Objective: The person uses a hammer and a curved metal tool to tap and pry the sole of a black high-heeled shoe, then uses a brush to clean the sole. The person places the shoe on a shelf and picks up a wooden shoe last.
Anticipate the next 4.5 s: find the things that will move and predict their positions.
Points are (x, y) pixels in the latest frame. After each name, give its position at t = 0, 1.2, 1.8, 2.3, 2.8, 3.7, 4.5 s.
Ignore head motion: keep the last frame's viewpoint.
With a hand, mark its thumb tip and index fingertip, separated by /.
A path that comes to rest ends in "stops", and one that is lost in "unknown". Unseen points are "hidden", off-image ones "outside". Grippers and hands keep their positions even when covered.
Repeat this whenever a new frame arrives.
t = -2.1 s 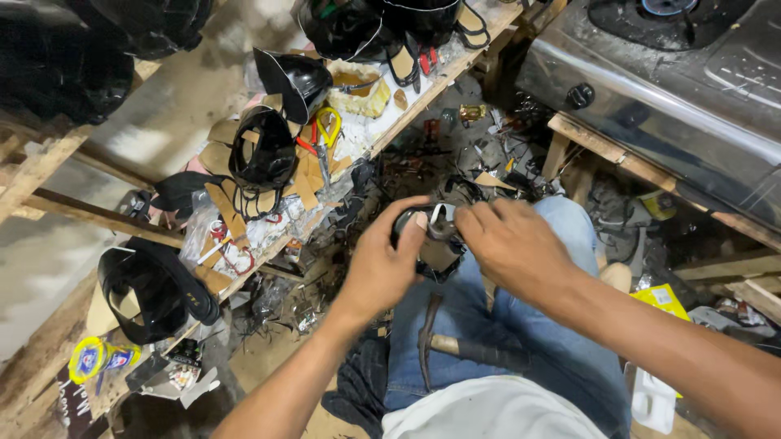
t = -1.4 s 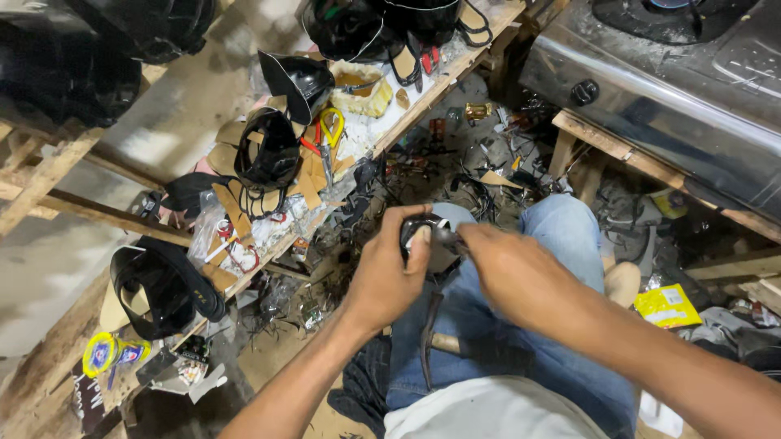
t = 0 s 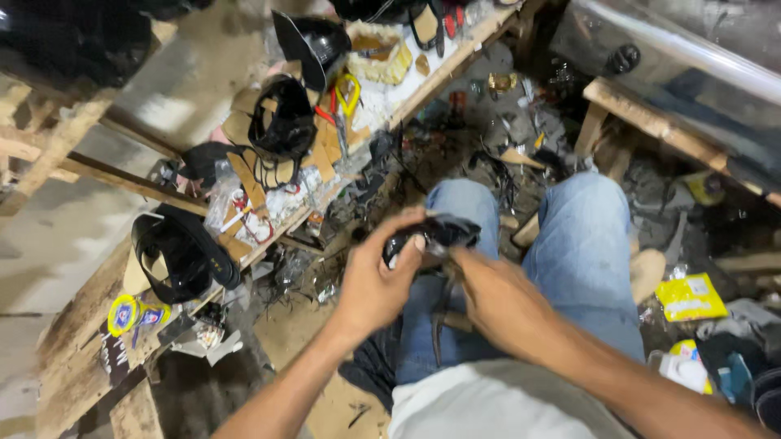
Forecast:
black shoe on a wooden last: (430, 240) (456, 196) (456, 196) (461, 228) (519, 234) (520, 240) (523, 243)
cobbler's hammer with black-wrapped handle: (456, 322) (456, 322) (456, 322) (455, 323) (525, 275) (629, 241) (546, 224)
metal lasting pincers: (444, 254) (450, 250) (482, 265) (471, 363) stops
left hand: (422, 238)/(422, 212) (424, 239)/(419, 218) (430, 230)/(434, 210) (462, 225)/(436, 168) (541, 193)/(528, 165) (517, 187)/(527, 181) (514, 184)/(524, 179)
right hand: (465, 277)/(456, 259) (447, 258)/(454, 262) (498, 288)/(503, 269) (460, 340)/(465, 327) (527, 284)/(515, 274) (603, 221)/(577, 230) (564, 220)/(550, 250)

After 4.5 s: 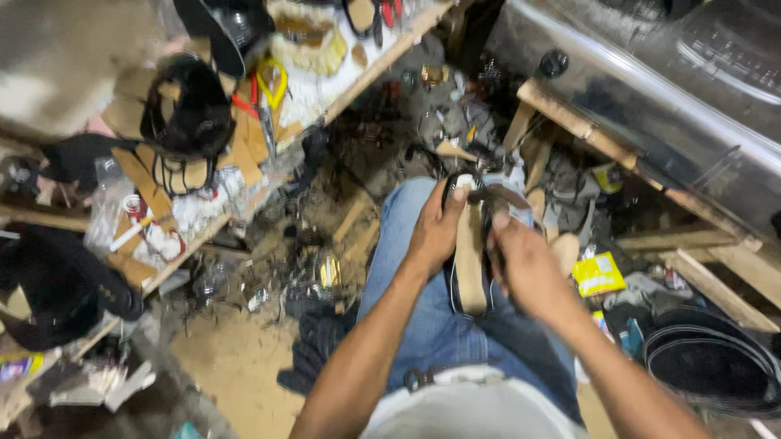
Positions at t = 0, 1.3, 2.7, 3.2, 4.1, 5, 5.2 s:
black shoe on a wooden last: (470, 246) (473, 248) (387, 217) (380, 227) (344, 237) (428, 235) (446, 220)
cobbler's hammer with black-wrapped handle: (495, 232) (499, 256) (552, 287) (501, 228) (416, 352) stops
left hand: (460, 188)/(467, 180) (429, 188)/(467, 180) (339, 187)/(387, 169) (341, 198)/(365, 173) (233, 177)/(305, 163) (365, 202)/(420, 200) (434, 239)/(407, 194)
right hand: (511, 226)/(497, 255) (504, 266)/(496, 248) (489, 271)/(472, 270) (505, 241)/(476, 252) (452, 293)/(434, 284) (485, 239)/(498, 199) (493, 235)/(453, 234)

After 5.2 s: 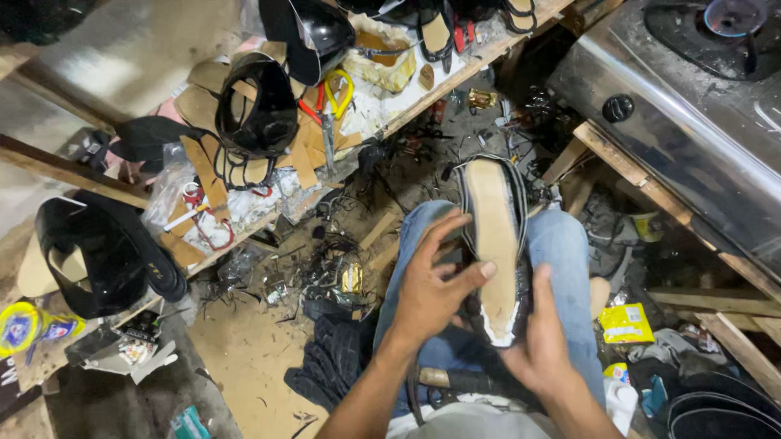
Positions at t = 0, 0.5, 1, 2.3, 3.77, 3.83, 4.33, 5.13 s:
black shoe on a wooden last: (494, 250) (471, 260) (482, 263) (479, 283) (488, 258) (531, 230) outside (626, 108)
left hand: (483, 268)/(459, 218) (487, 236)/(459, 180) (488, 271)/(459, 201) (492, 296)/(456, 238) (391, 229)/(414, 217) (391, 231)/(416, 220) (343, 269)/(359, 265) (412, 240)/(395, 221)
right hand: (540, 273)/(497, 264) (473, 312)/(471, 306) (495, 257)/(476, 198) (504, 294)/(459, 246) (539, 245)/(478, 253) (577, 231)/(512, 230) (749, 48)/outside (693, 105)/(661, 100)

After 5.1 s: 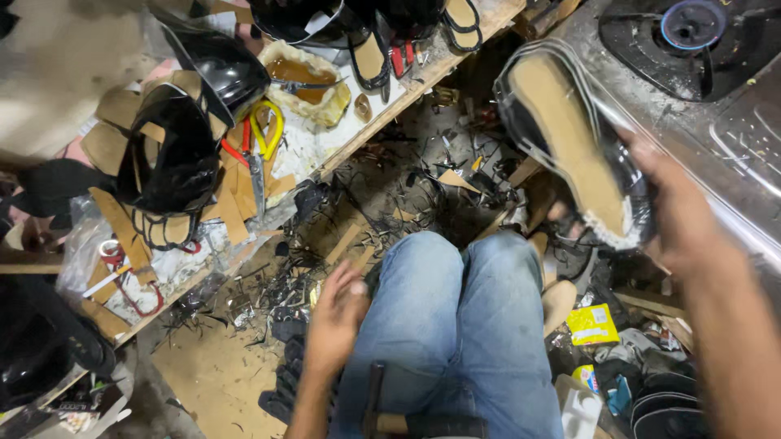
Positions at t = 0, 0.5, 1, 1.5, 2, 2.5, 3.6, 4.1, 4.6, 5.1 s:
black shoe on a wooden last: (574, 144) (446, 290) (451, 295) (459, 293) (451, 294) (456, 299) (451, 298) (455, 303) (419, 362) (363, 319)
left hand: (360, 286)/(345, 261) (418, 317)/(373, 238) (426, 330)/(432, 294) (434, 318)/(432, 293) (444, 306)/(420, 263) (438, 302)/(399, 249) (446, 316)/(397, 255) (434, 306)/(397, 249) (416, 302)/(392, 249) (357, 289)/(303, 246)
right hand: (640, 149)/(611, 135) (494, 304)/(476, 263) (469, 341)/(468, 294) (458, 318)/(463, 308) (452, 307)/(481, 256) (478, 333)/(491, 272) (472, 311)/(486, 269) (484, 355)/(498, 284) (419, 386)/(436, 312) (378, 328)/(381, 282)

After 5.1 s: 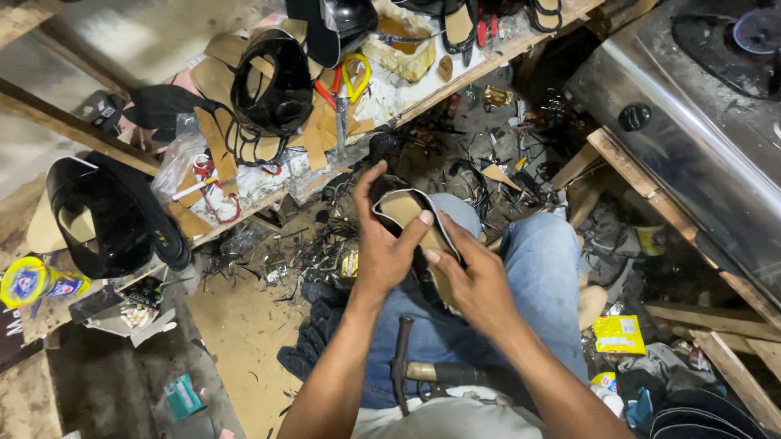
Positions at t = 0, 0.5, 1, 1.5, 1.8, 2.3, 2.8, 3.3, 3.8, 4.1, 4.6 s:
black shoe on a wooden last: (422, 248) (412, 251) (392, 250) (406, 243) (406, 250) (419, 278) (421, 283) (403, 260) (404, 256) (429, 255) (477, 269)
metal lasting pincers: (433, 391) (433, 391) (433, 391) (433, 391) (441, 386) (467, 364) (467, 290) (422, 218) (488, 325) (523, 383) (542, 408)
left hand: (424, 217)/(381, 172) (391, 223)/(350, 204) (368, 225)/(329, 210) (382, 215)/(340, 203) (385, 221)/(342, 207) (405, 248)/(358, 230) (433, 275)/(398, 252) (369, 236)/(343, 224) (381, 232)/(330, 218) (429, 215)/(390, 172) (490, 230)/(459, 173)
right hand: (434, 259)/(442, 220) (396, 173)/(391, 152) (437, 359)/(435, 347) (452, 331)/(450, 323) (457, 387)/(459, 374) (458, 403)/(464, 389) (461, 302)/(461, 321) (429, 228)/(424, 212) (431, 209)/(444, 168) (518, 390)/(531, 358) (478, 285)/(502, 234)

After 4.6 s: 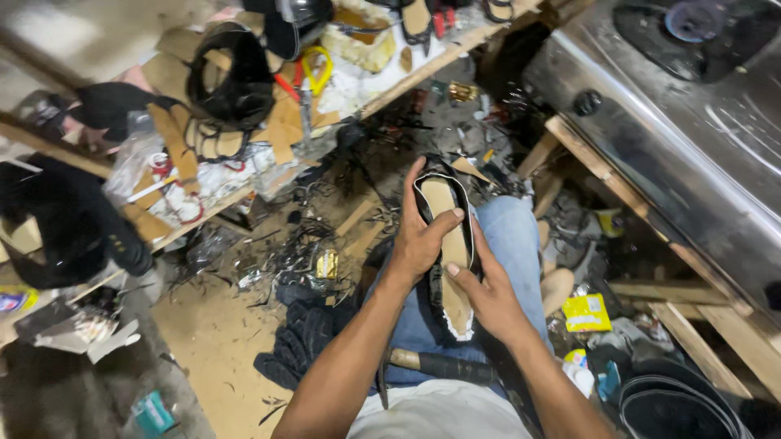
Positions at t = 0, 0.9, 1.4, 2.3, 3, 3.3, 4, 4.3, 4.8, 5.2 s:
black shoe on a wooden last: (447, 254) (423, 251) (426, 253) (423, 252) (447, 248) (467, 227) (704, 72) (732, 14) (726, 21) (726, 22)
left hand: (457, 215)/(424, 161) (428, 204)/(395, 165) (434, 213)/(392, 171) (432, 217)/(380, 173) (384, 185)/(453, 191) (432, 200)/(463, 193) (440, 218)/(445, 209) (449, 220)/(453, 211) stops
right hand: (449, 270)/(470, 219) (461, 247)/(443, 227) (445, 249)/(442, 226) (459, 261)/(449, 236) (479, 282)/(479, 246) (443, 293)/(499, 226) (738, 56)/(685, 75) (672, 57)/(732, 25) (662, 67)/(715, 23) (659, 75)/(708, 20)

